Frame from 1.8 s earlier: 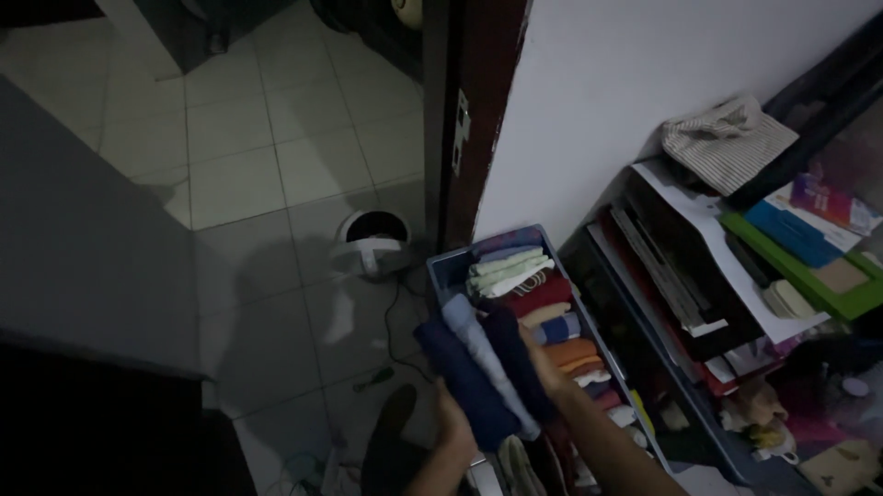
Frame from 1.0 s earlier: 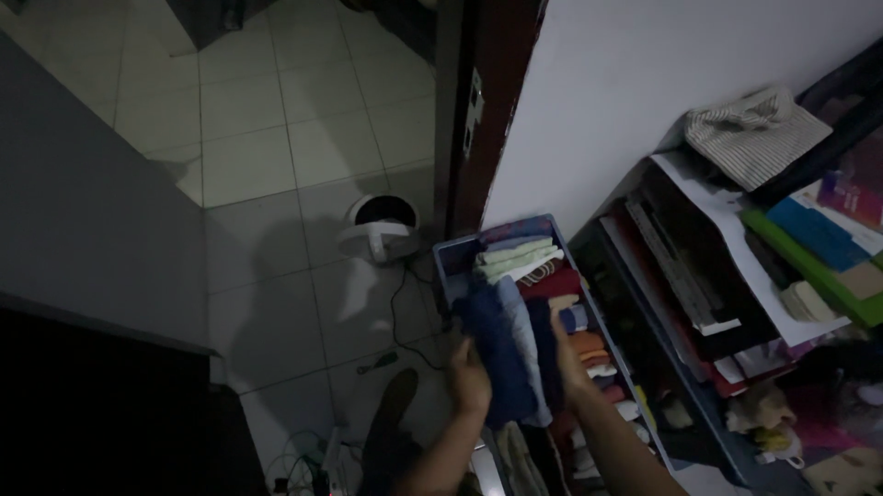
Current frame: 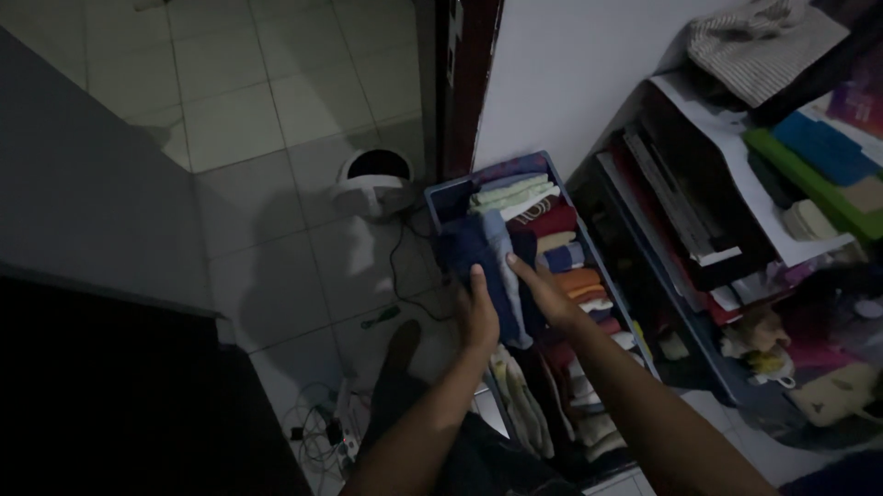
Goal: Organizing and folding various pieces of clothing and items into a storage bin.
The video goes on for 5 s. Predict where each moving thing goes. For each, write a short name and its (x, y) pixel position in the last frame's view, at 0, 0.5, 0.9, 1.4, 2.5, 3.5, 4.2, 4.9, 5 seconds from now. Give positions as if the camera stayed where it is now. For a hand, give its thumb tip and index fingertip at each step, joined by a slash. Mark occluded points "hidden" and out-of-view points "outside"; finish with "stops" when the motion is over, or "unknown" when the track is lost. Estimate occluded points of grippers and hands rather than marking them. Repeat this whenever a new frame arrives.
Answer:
bundle of folded blue clothes: (497, 280) (497, 281) (506, 288) (491, 294) (480, 282) (479, 324) (482, 324) (488, 356) (486, 352)
left hand: (475, 268)/(477, 267) (482, 260)/(479, 269) (496, 306)/(506, 309) (472, 299)/(492, 301) (507, 263)/(470, 280) (515, 278)/(475, 260) (486, 275)/(477, 270) (502, 291)/(480, 277) (506, 293)/(474, 276)
right hand: (514, 256)/(498, 262) (514, 259)/(511, 267) (522, 263)/(513, 273) (500, 287)/(512, 261) (479, 310)/(488, 276) (479, 346)/(507, 278) (477, 345)/(502, 287) (505, 349)/(512, 341) (509, 353)/(515, 341)

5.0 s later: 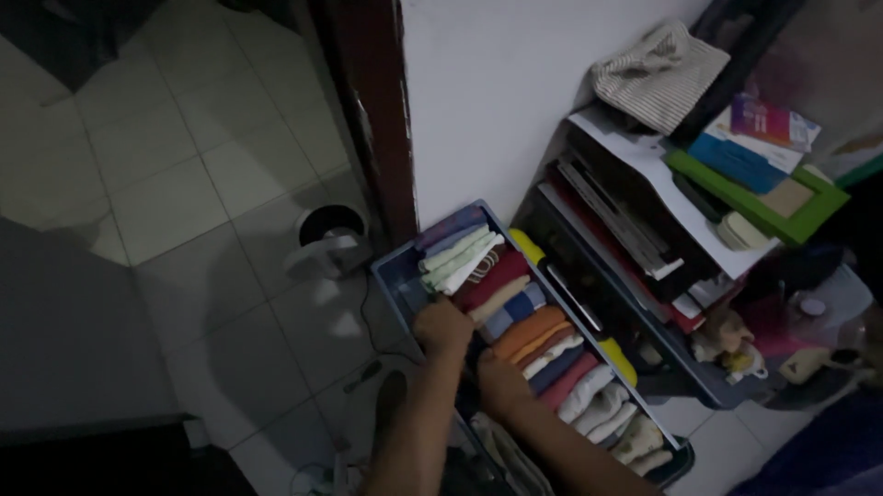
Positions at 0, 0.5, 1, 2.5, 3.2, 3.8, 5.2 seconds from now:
bundle of folded blue clothes: (468, 375) (467, 359) (509, 317) stops
blue storage bin of clothes: (524, 361) (524, 361) (513, 353) (576, 309) (568, 236) stops
left hand: (473, 320)/(438, 308) (465, 305)/(446, 298) (421, 302)/(407, 313) (489, 249)/(465, 229) (528, 242)/(525, 249) (535, 180)/(549, 200) (559, 193)/(574, 160)
right hand: (488, 379)/(492, 365) (514, 383)/(508, 352) (601, 345)/(604, 334) (654, 317)/(666, 286) (530, 238)/(541, 246) (540, 242)/(557, 253) (530, 228)/(570, 199)

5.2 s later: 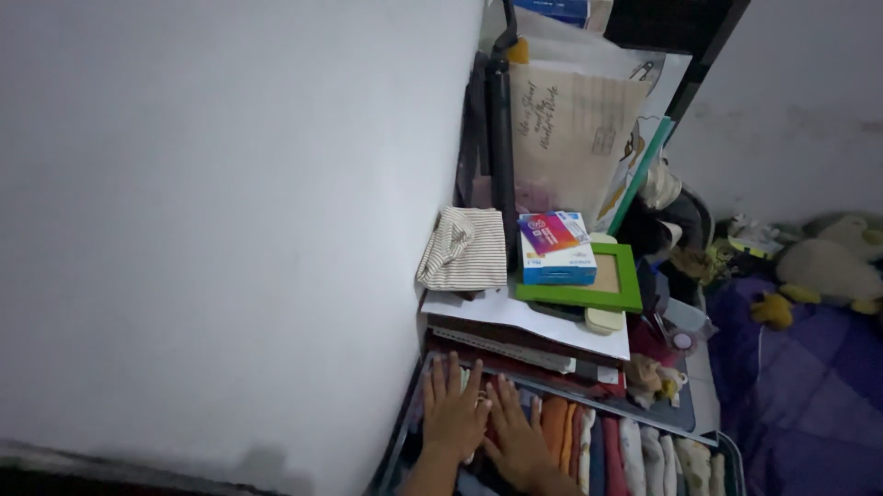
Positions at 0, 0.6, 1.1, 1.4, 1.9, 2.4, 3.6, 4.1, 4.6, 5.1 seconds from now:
striped cream garment: (465, 249) (465, 249) (454, 259) (483, 204) (547, 210) (490, 426) (447, 469) (540, 431) (544, 431) (561, 438)
dark brown garment: hidden hidden hidden (469, 255) (486, 277) (454, 474) (404, 495) (444, 489) (428, 474) (445, 478)
left hand: (487, 401)/(475, 360) (470, 394)/(456, 354) (448, 399)/(438, 375) (446, 396)/(439, 379) (426, 378)/(432, 369) (442, 479)/(436, 429) outside/(398, 487) outside outside/(442, 495) outside
right hand: (480, 439)/(491, 387) (481, 368)/(477, 332) (474, 287)/(446, 244) (503, 225)/(489, 192) (553, 259)/(539, 242) (500, 479)/(492, 437) outside/(450, 479) (565, 440)/(547, 424) (571, 436)/(554, 422) (568, 449)/(568, 430)

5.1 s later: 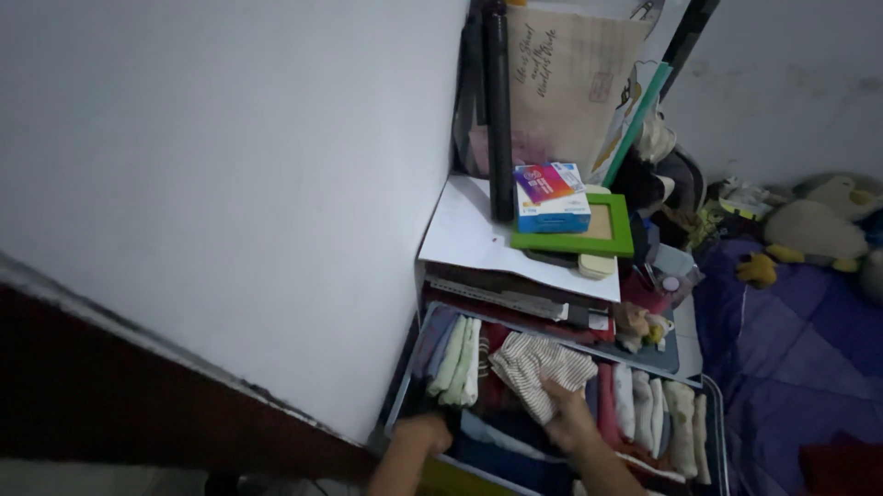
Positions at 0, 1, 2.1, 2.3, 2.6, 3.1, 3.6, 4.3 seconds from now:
striped cream garment: (539, 371) (417, 444) (431, 415) (414, 423) (405, 411) (449, 419) (579, 407) (584, 400)
dark brown garment: (432, 411) hidden hidden hidden hidden hidden (419, 424) (419, 424)
left hand: (441, 438)/(437, 431) (383, 405)/(425, 409) (396, 406)/(397, 405) (410, 440)/(395, 419) (430, 443)/(418, 412) (422, 410)/(410, 399) (556, 379)/(564, 379) (563, 383)/(556, 365)
right hand: (545, 378)/(546, 363) (440, 462)/(417, 429) (446, 409)/(447, 407) (430, 419)/(430, 406) (426, 417)/(425, 405) (460, 417)/(455, 412) (609, 411)/(597, 405) (639, 331)/(638, 305)

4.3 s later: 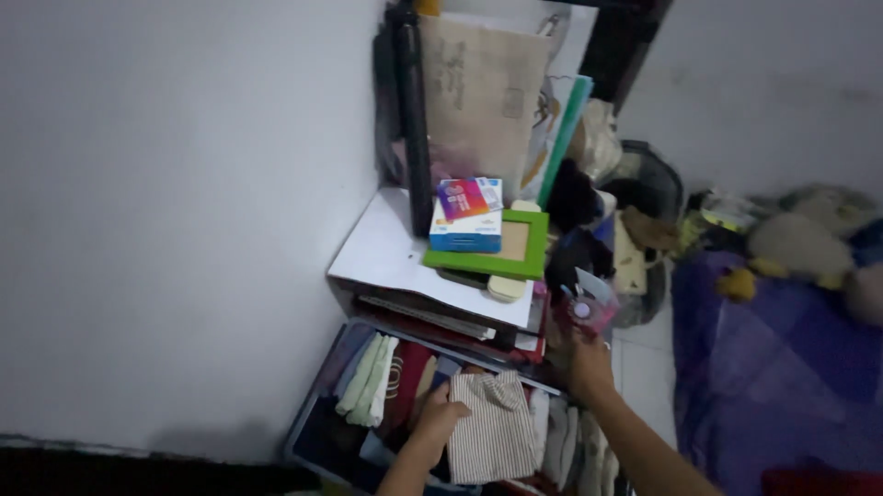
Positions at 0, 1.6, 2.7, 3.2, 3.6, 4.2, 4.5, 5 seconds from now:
blue storage bin of clothes: (455, 430) (455, 430) (455, 430) (455, 430) (455, 430) (455, 430) (423, 462) (439, 475)
striped cream garment: (490, 427) (425, 473) (283, 471) (293, 429) (291, 436) (289, 452) (335, 475) (335, 475)
left hand: (467, 409)/(469, 387) outside/(419, 491) (272, 495)/(233, 467) (327, 451)/(318, 431) (322, 466)/(320, 462) (322, 424)/(316, 417) (321, 427)/(318, 425) (312, 428)/(285, 391)
right hand: (564, 355)/(565, 327) outside/(249, 484) (323, 462)/(314, 448) (318, 470)/(301, 445) (311, 491)/(303, 467) (359, 477)/(348, 457) (499, 444)/(507, 415) (620, 492)/outside

